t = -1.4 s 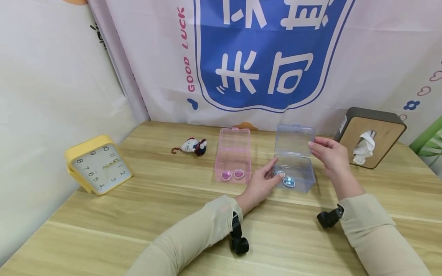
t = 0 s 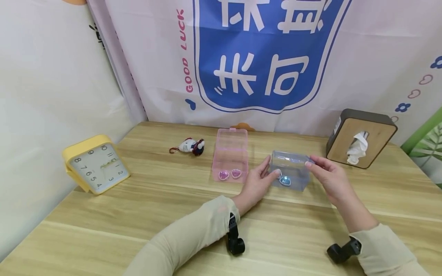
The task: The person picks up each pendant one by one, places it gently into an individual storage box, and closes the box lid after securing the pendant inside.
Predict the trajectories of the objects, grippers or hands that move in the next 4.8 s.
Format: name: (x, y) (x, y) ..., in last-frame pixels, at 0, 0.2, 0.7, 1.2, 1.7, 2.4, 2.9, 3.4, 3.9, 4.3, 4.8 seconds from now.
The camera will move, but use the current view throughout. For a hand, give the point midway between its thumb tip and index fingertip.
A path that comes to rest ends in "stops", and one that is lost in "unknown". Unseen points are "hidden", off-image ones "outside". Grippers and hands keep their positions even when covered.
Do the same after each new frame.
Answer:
left hand: (269, 161) (270, 157) (270, 156) (269, 161) (269, 163) (259, 149) (225, 142) (211, 152) (213, 156) stops
right hand: (300, 160) (301, 160) (299, 166) (297, 170) (295, 169) (298, 148) (271, 137) (250, 136) (243, 139) (240, 142) (238, 142)

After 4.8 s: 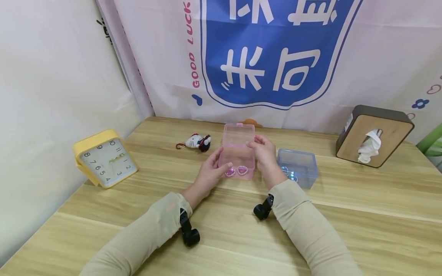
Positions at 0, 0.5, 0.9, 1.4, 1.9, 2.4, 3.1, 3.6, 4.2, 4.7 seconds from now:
right hand: (245, 139) (244, 138) (244, 137) (244, 140) (244, 145) (245, 150) (245, 150) (245, 153) (245, 159) (244, 162)

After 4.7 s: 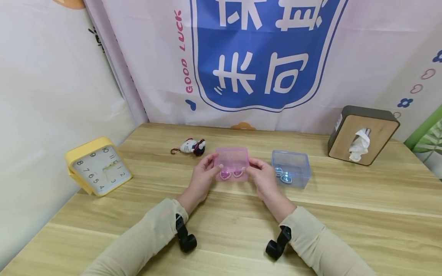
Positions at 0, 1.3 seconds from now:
left hand: (214, 159) (208, 146)
right hand: (239, 164) (247, 151)

